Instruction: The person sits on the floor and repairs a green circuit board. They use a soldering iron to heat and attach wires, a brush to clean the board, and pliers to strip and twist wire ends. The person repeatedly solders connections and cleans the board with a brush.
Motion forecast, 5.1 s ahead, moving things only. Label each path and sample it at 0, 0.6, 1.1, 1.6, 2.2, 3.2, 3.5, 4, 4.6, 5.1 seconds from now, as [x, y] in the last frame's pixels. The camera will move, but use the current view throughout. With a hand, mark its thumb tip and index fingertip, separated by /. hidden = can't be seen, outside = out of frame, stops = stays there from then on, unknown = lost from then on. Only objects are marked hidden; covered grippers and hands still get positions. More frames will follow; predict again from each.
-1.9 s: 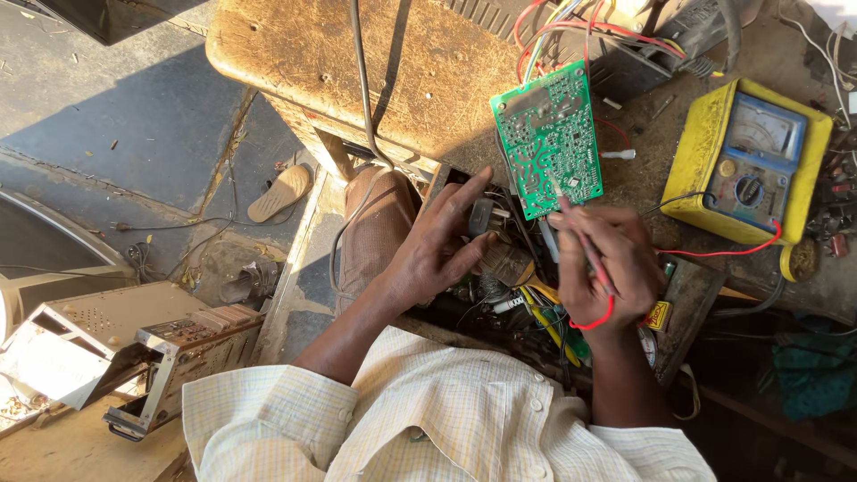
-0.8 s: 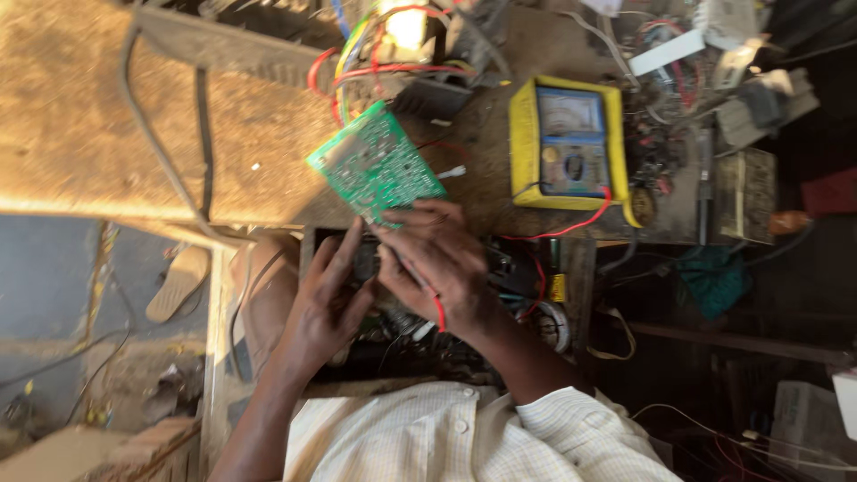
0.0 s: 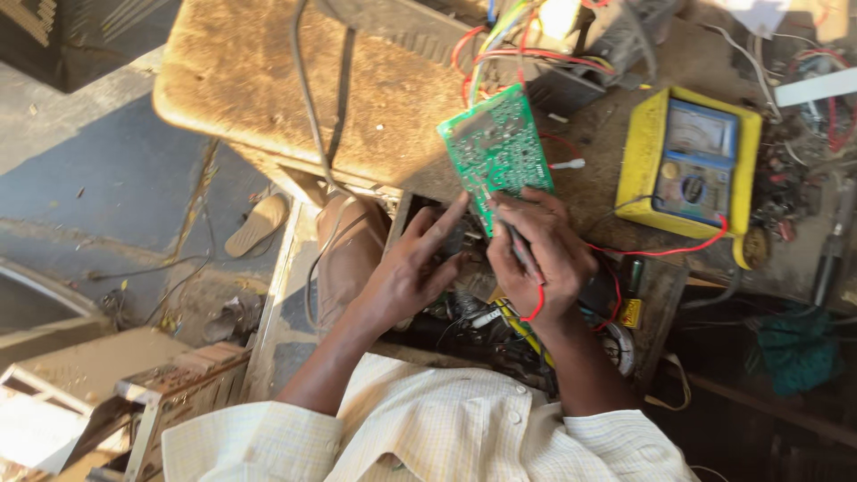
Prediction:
red multimeter probe: [521, 250] [506, 255] [513, 254] [486, 269] [502, 276] [495, 279] [494, 280] [502, 283] [519, 246] [507, 247]
grey power plug with cord: [449, 236] [449, 236] [441, 240] [431, 245] [431, 246] [435, 262] [435, 262] [431, 250] [429, 235] [422, 239]
left hand: [460, 263]/[461, 191] [450, 267]/[454, 194] [451, 267]/[453, 194] [441, 269]/[434, 216] [441, 271]/[432, 221] [446, 294]/[436, 237] [446, 294]/[436, 237] [444, 277]/[432, 227] [445, 264]/[431, 219] [436, 268]/[419, 222]
right hand: [499, 219]/[503, 206] [483, 225]/[493, 208] [491, 224]/[495, 212] [458, 267]/[463, 252] [471, 260]/[477, 254] [467, 268]/[473, 256] [466, 269]/[471, 255] [486, 261]/[492, 246] [498, 208]/[504, 197] [483, 215]/[490, 198]

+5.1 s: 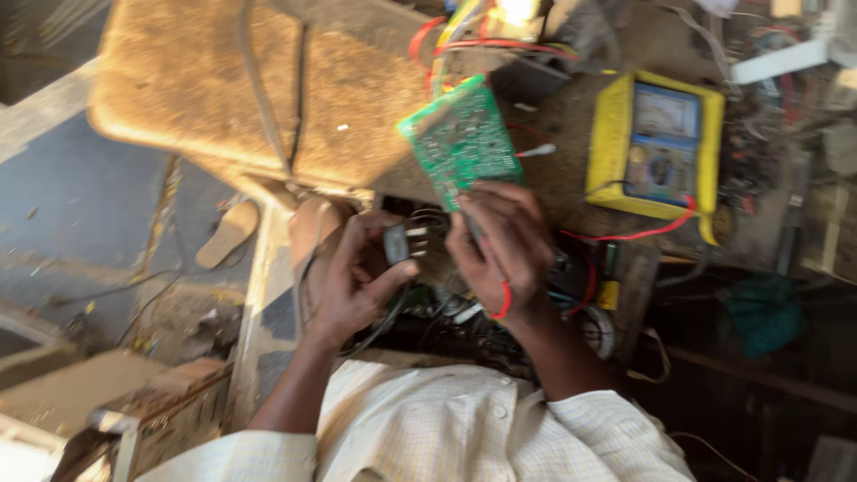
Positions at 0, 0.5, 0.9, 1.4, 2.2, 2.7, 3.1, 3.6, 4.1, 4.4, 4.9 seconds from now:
red multimeter probe: [485, 245] [505, 243] [498, 244] [481, 241] [488, 243] [489, 239] [488, 274] [467, 293] [466, 291] [472, 286] [492, 283]
grey power plug with cord: [399, 242] [389, 245] [395, 242] [398, 241] [396, 244] [404, 237] [403, 237] [414, 253] [418, 256] [413, 254] [411, 249]
left hand: [415, 270]/[394, 225] [406, 272]/[387, 226] [409, 271]/[389, 225] [417, 268]/[397, 222] [409, 272]/[387, 228] [420, 263]/[404, 219] [417, 264]/[404, 219] [422, 285]/[418, 232] [426, 288]/[422, 236] [422, 285]/[417, 233] [421, 276]/[414, 227]
right hand: [458, 214]/[464, 197] [451, 219]/[463, 200] [460, 217]/[468, 200] [454, 215]/[460, 195] [454, 217]/[460, 199] [481, 204]/[486, 192] [490, 264]/[494, 241] [446, 278]/[455, 260] [451, 276]/[450, 263] [461, 279]/[454, 264] [473, 271]/[474, 257]

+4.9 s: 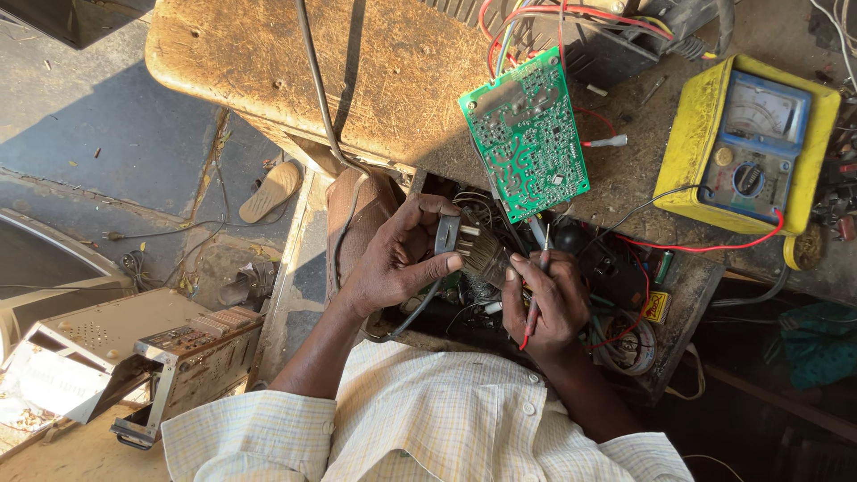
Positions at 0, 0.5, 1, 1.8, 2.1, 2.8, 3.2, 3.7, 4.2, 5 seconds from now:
green circuit board: [526, 134] [526, 134] [528, 134] [557, 125] [567, 126] [551, 126] [543, 125] [543, 125] [539, 125] [555, 134]
red multimeter probe: [538, 288] [465, 283] [465, 283] [465, 283] [465, 283] [465, 283] [465, 283] [465, 283] [465, 283] hidden
grey power plug with cord: [450, 234] [430, 217] [435, 214] [435, 214] [435, 215] [437, 216] [468, 243] [487, 269] [505, 295] [505, 295]
thin loose red wire: hidden hidden hidden [608, 116] [608, 116] [608, 116] [608, 116] [608, 116] [609, 82] [610, 21]
left hand: [457, 264]/[456, 212] [441, 232]/[439, 196] [446, 229]/[444, 195] [448, 230]/[445, 193] [448, 229]/[444, 193] [450, 232]/[445, 193] [487, 281]/[480, 221] [497, 290]/[490, 215] [462, 150]/[446, 110] [579, 60]/outside
right hand: [513, 265]/[517, 252] [525, 269]/[510, 246] [505, 213]/[601, 163] [536, 217]/[629, 168] [547, 212]/[634, 173] [506, 216]/[608, 174] [497, 272]/[511, 246] [505, 289]/[504, 261] [509, 184]/[593, 114] [529, 186]/[607, 127]

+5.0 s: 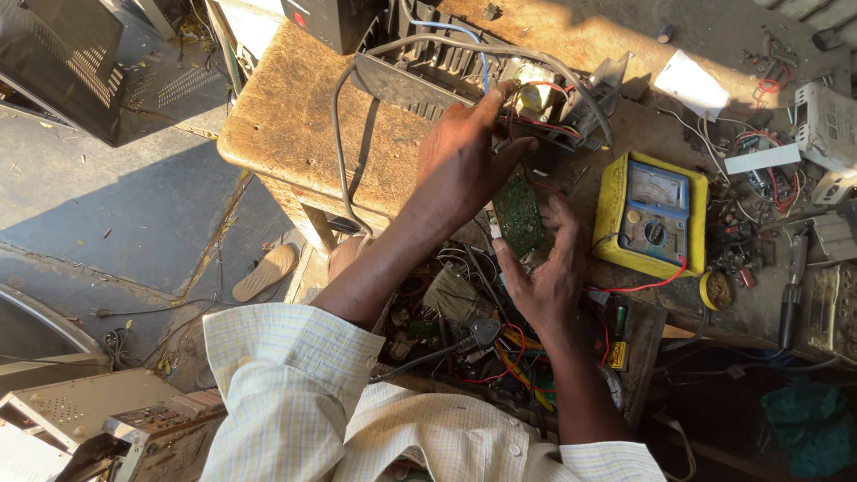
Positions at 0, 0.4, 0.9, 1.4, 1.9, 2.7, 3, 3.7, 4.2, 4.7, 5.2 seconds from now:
green circuit board: [516, 204] [509, 198] [513, 196] [524, 183] [525, 181] [499, 191] [497, 193] [471, 200] [490, 195] stops
thin loose red wire: [542, 126] [529, 93] [439, 151] [411, 151] stops
left hand: [525, 150]/[509, 89] [513, 104]/[512, 76] [424, 160]/[411, 134] [529, 261]/[524, 229] [523, 249]/[521, 221] [489, 257]/[486, 238] [480, 253]/[475, 236] [445, 251]/[445, 248] [461, 248]/[456, 238] stops
right hand: [499, 245]/[554, 199] [493, 245]/[551, 201] [512, 248]/[539, 205] [569, 229]/[540, 214] [545, 243]/[537, 222] [501, 255]/[504, 228] [492, 260]/[497, 231] [693, 309]/[743, 303] [789, 350]/[809, 380] [550, 440]/[568, 425] [552, 441]/[571, 419]

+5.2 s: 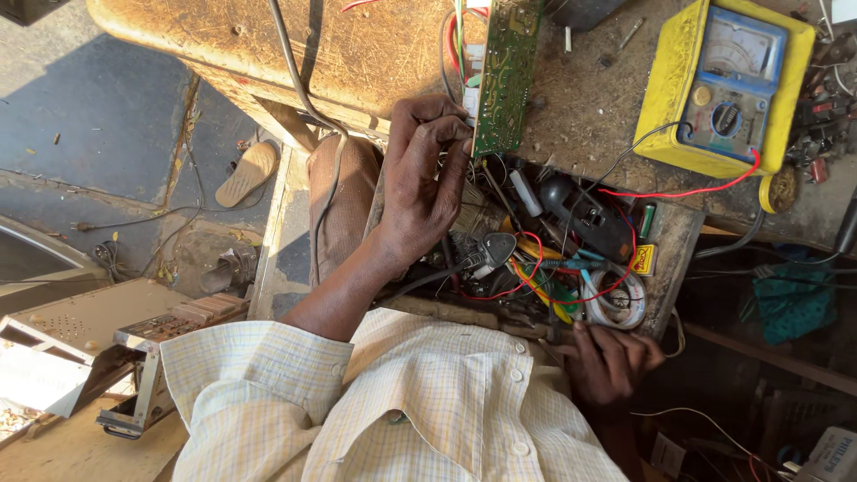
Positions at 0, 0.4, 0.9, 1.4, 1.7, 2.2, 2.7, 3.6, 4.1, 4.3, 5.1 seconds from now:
green circuit board: [506, 71] [501, 63] [485, 68] [497, 65] [503, 64] stops
soldering iron with black handle: [849, 221] [849, 221] [849, 221] outside [852, 209] [803, 256] [627, 201] [601, 209] [600, 210] stops
wooden drawer full of tools: [533, 245] [538, 220] [544, 204] [537, 208] stops
left hand: [468, 140]/[465, 128] [459, 134]/[457, 120] [433, 135]/[438, 128] [455, 140]/[451, 131] [468, 142]/[460, 128] [471, 148]/[462, 133] [476, 148]/[464, 133] [475, 148]/[465, 136] [473, 147]/[461, 134] [474, 146]/[463, 135] [462, 144]/[456, 135]
right hand: [557, 342]/[579, 321] [575, 303]/[598, 288] [588, 261]/[650, 237] [844, 227]/outside outside/[853, 257] [837, 309]/[838, 285] [678, 210]/[675, 213] [653, 228]/[671, 212] [643, 235]/[666, 214] [635, 238]/[663, 223] [634, 235]/[662, 215]

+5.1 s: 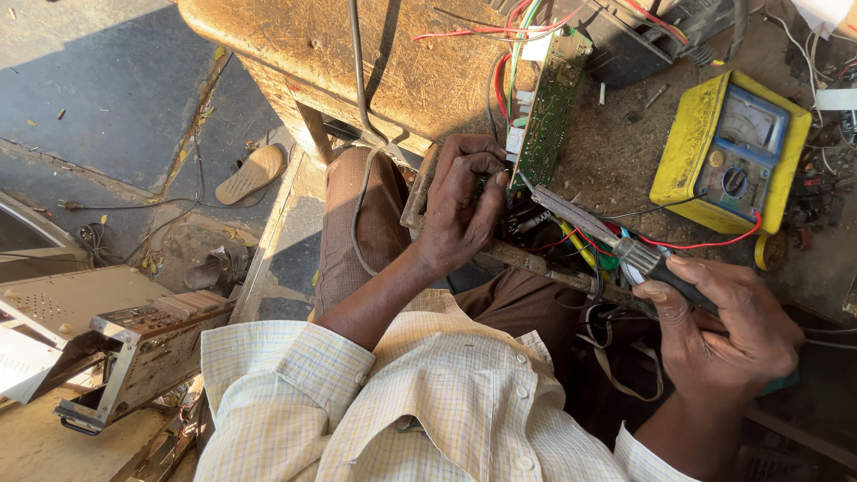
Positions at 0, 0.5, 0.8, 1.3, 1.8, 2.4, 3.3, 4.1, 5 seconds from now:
soldering iron with black handle: [636, 253] [641, 243] [638, 233] [630, 234] [613, 235] [626, 248] [702, 284] [699, 305] [632, 257]
left hand: [501, 174]/[499, 165] [493, 170]/[489, 167] [492, 169]/[489, 166] [492, 172]/[489, 167] [489, 171]/[485, 168] [485, 169]/[483, 167] [471, 179]/[472, 170] [601, 241]/[575, 212] [510, 200]/[499, 162]
right hand: [652, 275]/[680, 260] [665, 260]/[671, 251] [667, 251]/[663, 243] [663, 248]/[656, 242] [648, 241]/[637, 247] [665, 259]/[651, 263] [720, 310]/[724, 299] [720, 331]/[715, 322] [655, 277]/[663, 268]

